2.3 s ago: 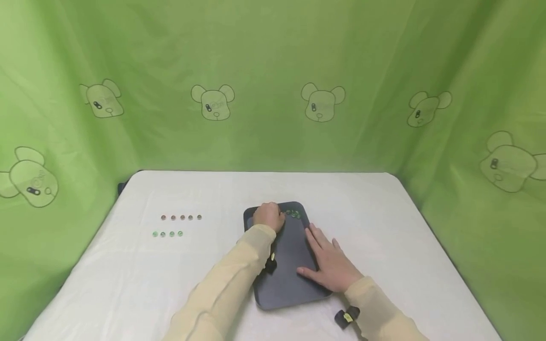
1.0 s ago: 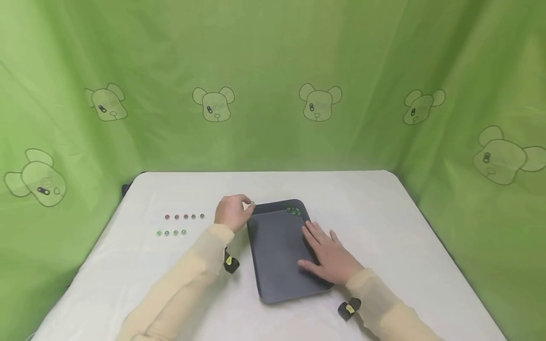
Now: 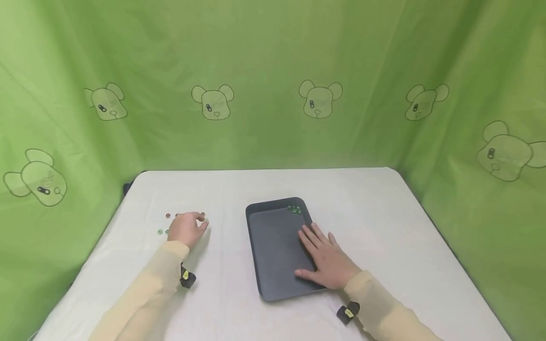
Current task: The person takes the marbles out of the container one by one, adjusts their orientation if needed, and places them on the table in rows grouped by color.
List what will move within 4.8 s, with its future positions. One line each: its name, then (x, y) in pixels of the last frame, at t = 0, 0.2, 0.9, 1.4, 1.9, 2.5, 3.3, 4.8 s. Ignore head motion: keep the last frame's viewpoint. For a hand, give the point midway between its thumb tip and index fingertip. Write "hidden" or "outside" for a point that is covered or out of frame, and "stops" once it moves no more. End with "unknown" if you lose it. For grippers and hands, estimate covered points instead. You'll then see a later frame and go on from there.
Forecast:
green glass marble: (206, 220) (200, 224) (192, 228) (189, 229) hidden hidden (192, 231) (192, 231)
left hand: (220, 220) (215, 223) (208, 228) (206, 228) (206, 224) (217, 207) (277, 204) (304, 207)

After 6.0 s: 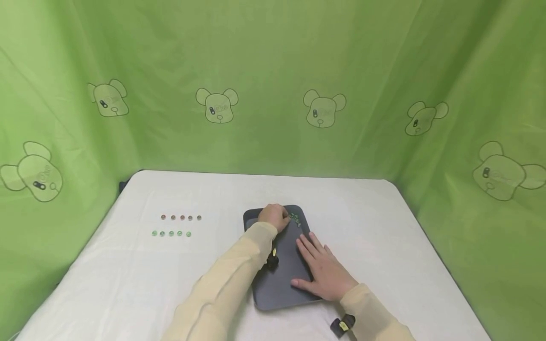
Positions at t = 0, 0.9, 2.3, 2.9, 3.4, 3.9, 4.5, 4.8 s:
green glass marble: (288, 216) (287, 216) (222, 221) (204, 231) (196, 235) (194, 234) stops
left hand: (302, 216) (301, 213) (236, 220) (219, 231) (212, 234) stops

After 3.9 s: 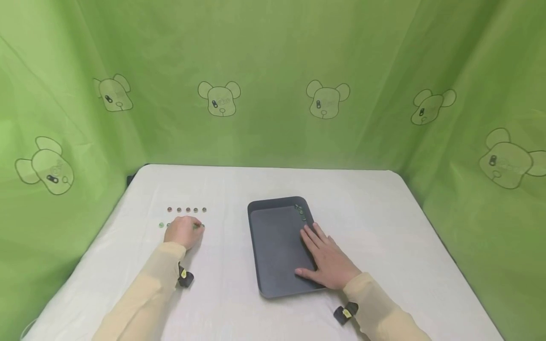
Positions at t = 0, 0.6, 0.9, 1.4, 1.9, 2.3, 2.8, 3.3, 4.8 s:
left hand: (216, 226) (217, 224) (218, 223) (240, 218) (263, 217) (269, 219) (273, 218) (294, 208) (316, 217)

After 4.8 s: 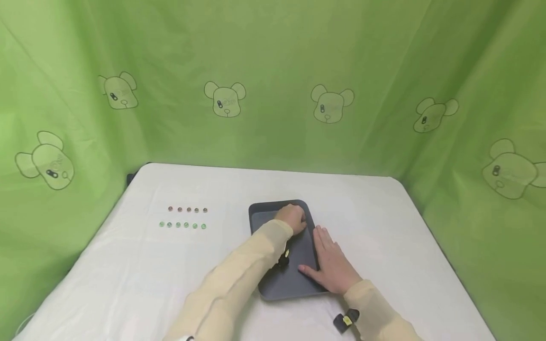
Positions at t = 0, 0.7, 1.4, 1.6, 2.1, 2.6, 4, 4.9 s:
green glass marble: hidden (299, 212) (249, 208) (238, 211) (225, 219) (215, 224) (210, 226) hidden
left hand: (318, 221) (310, 208) (263, 207) (253, 211) (238, 220) (230, 224) (229, 225) (243, 215)

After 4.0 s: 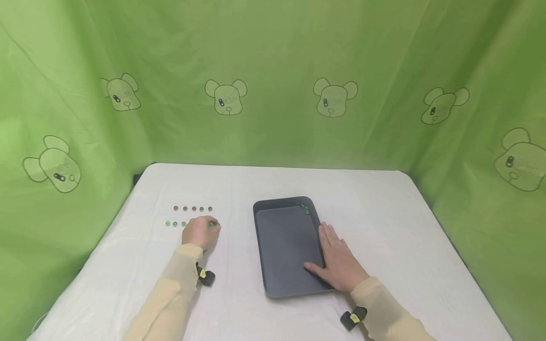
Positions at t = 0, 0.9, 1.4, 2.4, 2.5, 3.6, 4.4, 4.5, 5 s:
green glass marble: hidden hidden hidden hidden hidden hidden (293, 199) (289, 198) (268, 199)
left hand: (233, 224) (247, 213) (269, 210) (312, 209) (314, 210) (321, 214) (305, 198) (302, 197) (280, 198)

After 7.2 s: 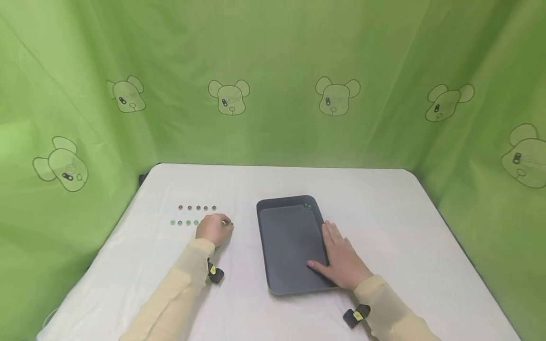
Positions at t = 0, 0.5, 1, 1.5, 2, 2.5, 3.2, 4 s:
left hand: (245, 223) (245, 224) (247, 221) (266, 211) (282, 209) (286, 214) (283, 217) (311, 206)

